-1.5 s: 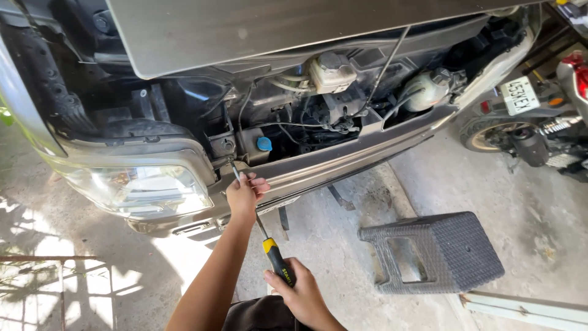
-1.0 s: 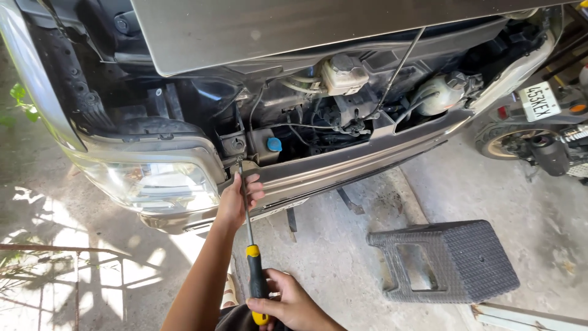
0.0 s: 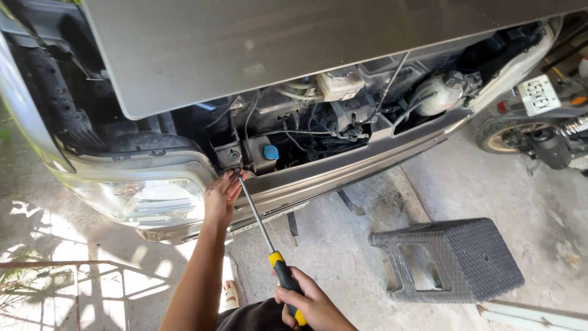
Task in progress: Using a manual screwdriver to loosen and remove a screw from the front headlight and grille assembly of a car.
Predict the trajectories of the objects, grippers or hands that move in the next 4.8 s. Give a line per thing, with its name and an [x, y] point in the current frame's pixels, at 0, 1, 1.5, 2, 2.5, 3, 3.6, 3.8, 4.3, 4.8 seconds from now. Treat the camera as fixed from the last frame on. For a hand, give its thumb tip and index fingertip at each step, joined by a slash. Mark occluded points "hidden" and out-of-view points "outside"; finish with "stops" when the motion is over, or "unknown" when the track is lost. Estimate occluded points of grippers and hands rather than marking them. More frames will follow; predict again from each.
long screwdriver with black and yellow handle: [273, 253] [264, 256] [258, 256] [265, 254] [267, 255] [262, 251] [261, 253] [271, 250] [267, 256] [272, 253]
left hand: [227, 175]/[233, 170] [241, 182]/[234, 171] [238, 182]/[248, 179] [238, 180]/[254, 183] [237, 181]/[256, 181] [238, 185]/[250, 182] [238, 182]/[258, 180] [240, 183]/[252, 186] [239, 186]/[252, 191] [242, 190]/[256, 190]
right hand: [276, 289]/[270, 275] [282, 296]/[265, 291] [271, 293]/[257, 299] [261, 296]/[274, 291] [268, 291]/[273, 280] [276, 289]/[252, 291] [277, 301]/[253, 287] [270, 284]/[280, 275] [262, 295]/[272, 286] [271, 280]/[284, 262]

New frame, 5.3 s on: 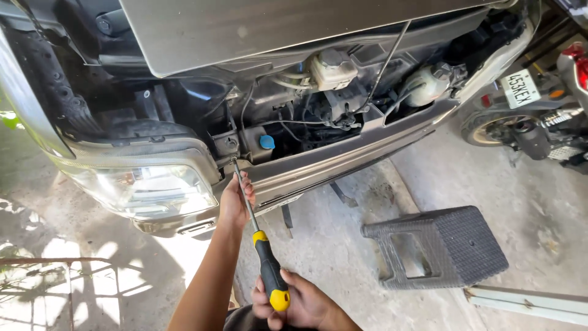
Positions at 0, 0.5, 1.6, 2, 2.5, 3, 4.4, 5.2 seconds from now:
long screwdriver with black and yellow handle: [257, 232] [260, 242] [256, 241] [256, 242] [262, 244] [271, 242] [282, 233] [281, 229]
left hand: [237, 174]/[244, 174] [246, 192]/[255, 191] [240, 189]/[259, 186] [241, 190]/[254, 187] [251, 194]/[261, 196] [249, 188]/[266, 191] [229, 167]/[234, 165] [229, 174]/[237, 169]
right hand: [284, 272]/[263, 289] [262, 282]/[264, 289] [266, 291]/[259, 283] [272, 288]/[249, 277] [258, 274]/[259, 293] [269, 279]/[277, 275] [299, 272]/[297, 244] [295, 264]/[300, 239]

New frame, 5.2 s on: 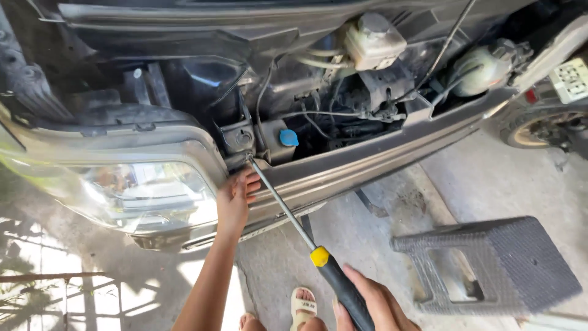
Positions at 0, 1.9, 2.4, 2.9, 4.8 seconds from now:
long screwdriver with black and yellow handle: [315, 250] [290, 267] stops
left hand: [242, 176]/[251, 170] [243, 181]/[246, 165] [246, 178]/[259, 170] [255, 172]/[266, 179] [261, 185]/[276, 179]
right hand: [338, 304]/[344, 267] [293, 320]/[308, 292] unknown

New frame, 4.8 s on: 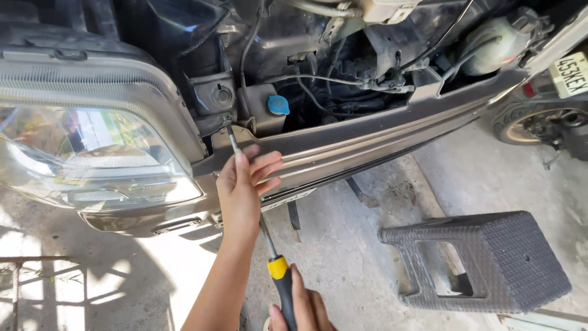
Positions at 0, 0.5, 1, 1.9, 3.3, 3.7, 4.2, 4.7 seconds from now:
long screwdriver with black and yellow handle: [275, 257] [262, 265] [271, 256] [284, 251] [289, 250] [277, 251] [282, 250] [277, 254]
left hand: [240, 155]/[259, 149] [229, 157]/[251, 155] [235, 156]/[239, 181] [240, 161]/[254, 164] [248, 157]/[266, 165] [242, 151]/[256, 167] [245, 172]/[263, 175] [255, 180]/[270, 201]
right hand: [275, 304]/[292, 268] [265, 329]/[262, 310] [320, 328]/[261, 310] [306, 328]/[308, 283] [301, 320]/[296, 328] outside/[300, 293] [295, 307]/[290, 317] [286, 315]/[285, 329]

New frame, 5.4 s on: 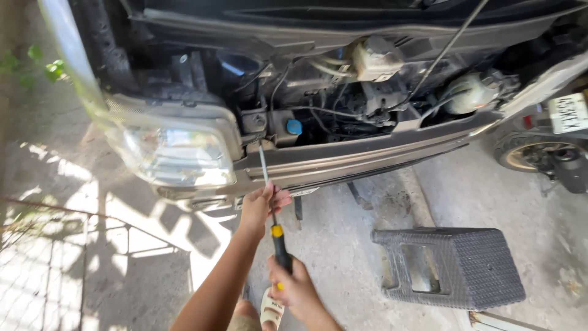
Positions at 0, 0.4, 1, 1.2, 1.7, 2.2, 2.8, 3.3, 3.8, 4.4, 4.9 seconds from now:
long screwdriver with black and yellow handle: [276, 224] [283, 221] [280, 221] [280, 223] [279, 221] [277, 220] [293, 216] [283, 220] [281, 221] [290, 212] [285, 216]
left hand: [271, 182]/[280, 190] [277, 185]/[283, 198] [277, 183]/[280, 194] [270, 189]/[280, 192] [271, 184]/[281, 186] [264, 173]/[280, 188] [270, 176]/[287, 182] [274, 179]/[290, 185] [282, 195]/[288, 200] [281, 191]/[295, 197] [287, 198]/[279, 211]
right hand: [270, 258]/[273, 266] [279, 261]/[294, 246] [277, 254]/[278, 257] [302, 246]/[279, 260] [277, 251]/[276, 256] [285, 245]/[276, 256] [313, 236]/[303, 251] [290, 253]/[279, 262] [279, 253]/[281, 263] [313, 231]/[286, 236] [277, 268]/[299, 228]

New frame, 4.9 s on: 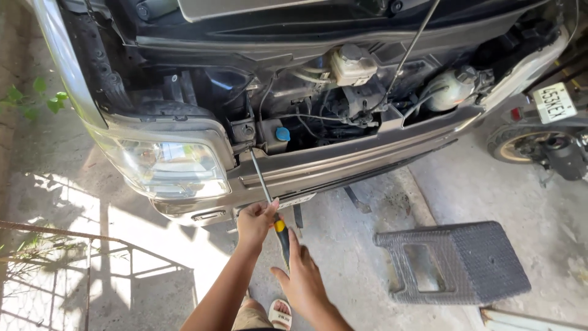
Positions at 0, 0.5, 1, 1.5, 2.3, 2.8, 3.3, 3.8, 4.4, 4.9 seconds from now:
long screwdriver with black and yellow handle: [277, 219] [272, 222] [275, 219] [273, 219] [274, 220] [274, 220] [273, 239] [258, 239] [273, 239] [274, 228]
left hand: [278, 201]/[271, 215] [266, 201]/[275, 207] [266, 195]/[275, 200] [267, 194]/[276, 198] [265, 191]/[286, 192] [268, 190]/[276, 207] [260, 194]/[269, 212] [251, 197]/[258, 214] [267, 202]/[280, 214] [265, 192]/[278, 203]
right hand: [272, 270]/[291, 229] [283, 237]/[274, 249] [286, 238]/[271, 253] [286, 244]/[265, 256] [292, 245]/[273, 263] [270, 259]/[280, 256] [270, 282]/[279, 279] [255, 285]/[257, 277] [269, 293]/[275, 284] [273, 281]/[280, 275]

